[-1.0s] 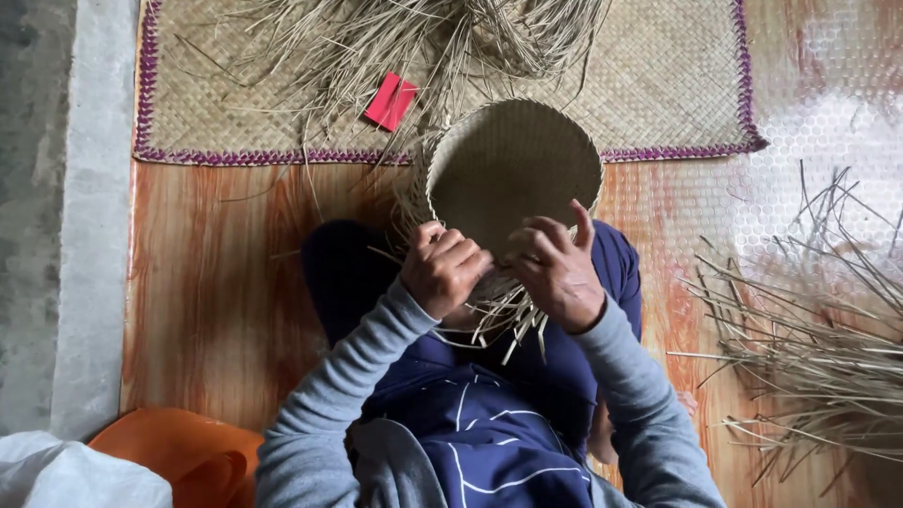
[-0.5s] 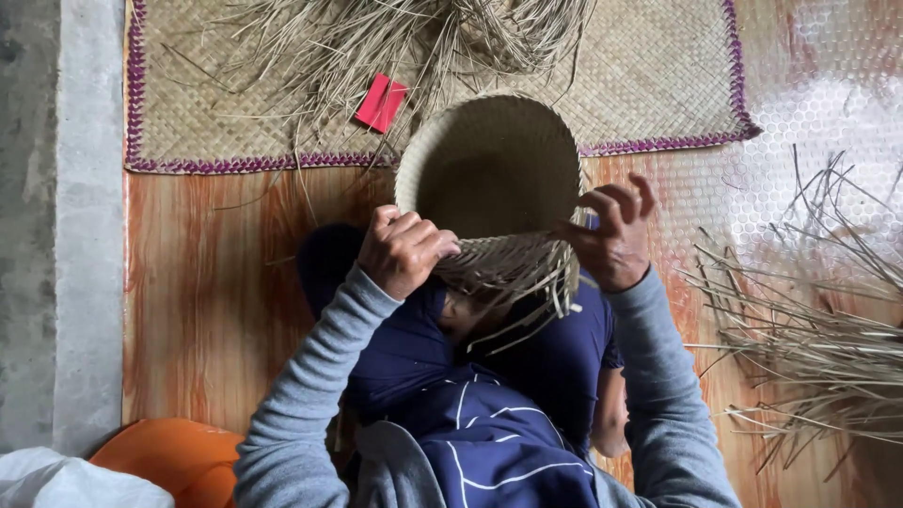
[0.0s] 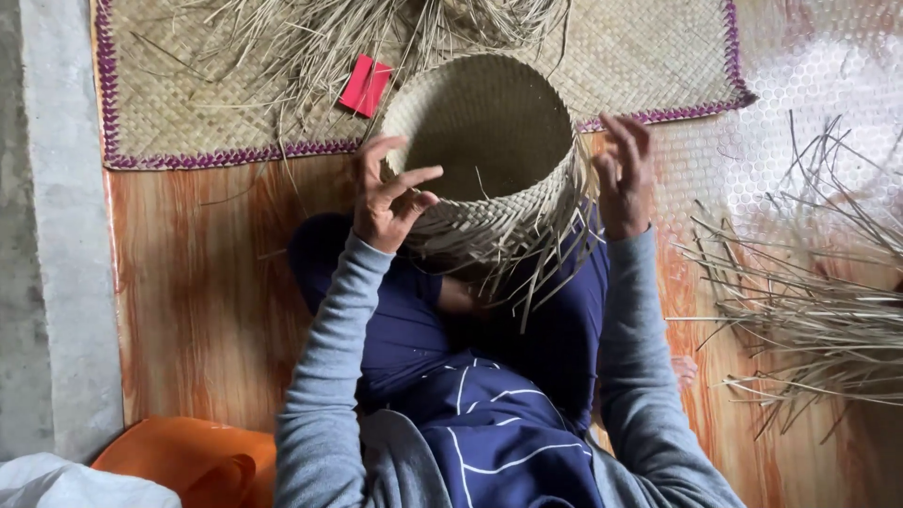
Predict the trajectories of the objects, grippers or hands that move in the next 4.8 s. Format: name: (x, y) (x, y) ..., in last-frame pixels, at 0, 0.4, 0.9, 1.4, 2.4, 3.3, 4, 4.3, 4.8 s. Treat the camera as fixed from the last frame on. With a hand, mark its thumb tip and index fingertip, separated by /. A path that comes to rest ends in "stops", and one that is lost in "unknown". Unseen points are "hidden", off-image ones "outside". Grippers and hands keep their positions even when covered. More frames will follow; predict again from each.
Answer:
round woven straw basket: (483, 158) (514, 113) (477, 131) (466, 135) (477, 170) (482, 174) (467, 165) (448, 182) (409, 194)
left hand: (439, 201)/(437, 165) (424, 145)/(416, 123) (435, 159)/(437, 135) (407, 155)/(398, 131) (386, 186)/(364, 192) (420, 197)/(403, 165) (307, 189)/(312, 199) (379, 137)/(355, 109) (293, 150)/(303, 120)
right hand: (588, 159)/(601, 110) (599, 105)/(621, 74) (554, 147)/(556, 115) (533, 165)/(543, 123) (593, 177)/(588, 170) (547, 190)/(539, 175) (557, 125)/(577, 92) (511, 183)/(517, 141) (558, 149)/(554, 115)

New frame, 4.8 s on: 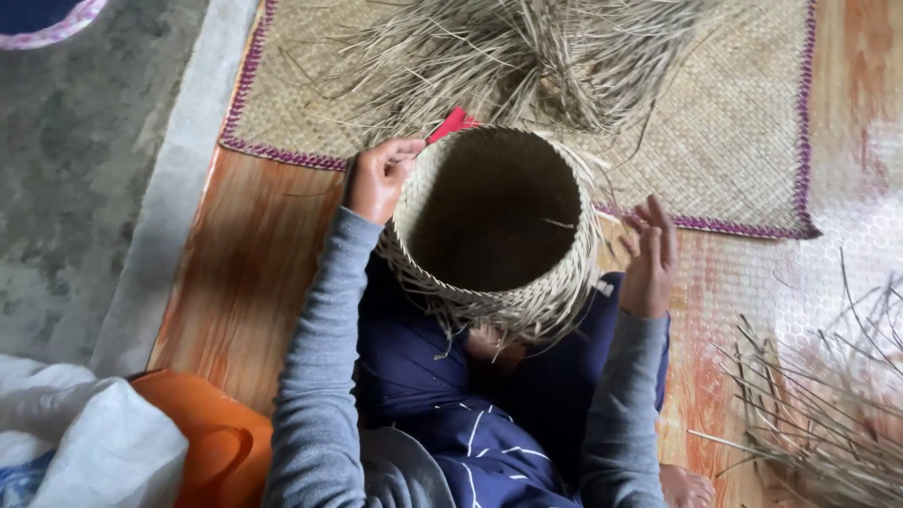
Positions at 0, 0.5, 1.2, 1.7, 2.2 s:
round woven straw basket: (492, 230) (498, 205) (577, 270) (586, 276) (566, 246)
left hand: (408, 164)/(427, 142) (404, 183)/(415, 154) (524, 190)/(532, 174) (550, 178)/(540, 190) (474, 176)/(474, 177)
right hand: (644, 228)/(645, 198) (593, 218)/(593, 194) (688, 332)/(698, 308) (685, 283)/(697, 264) (693, 285)/(703, 272)

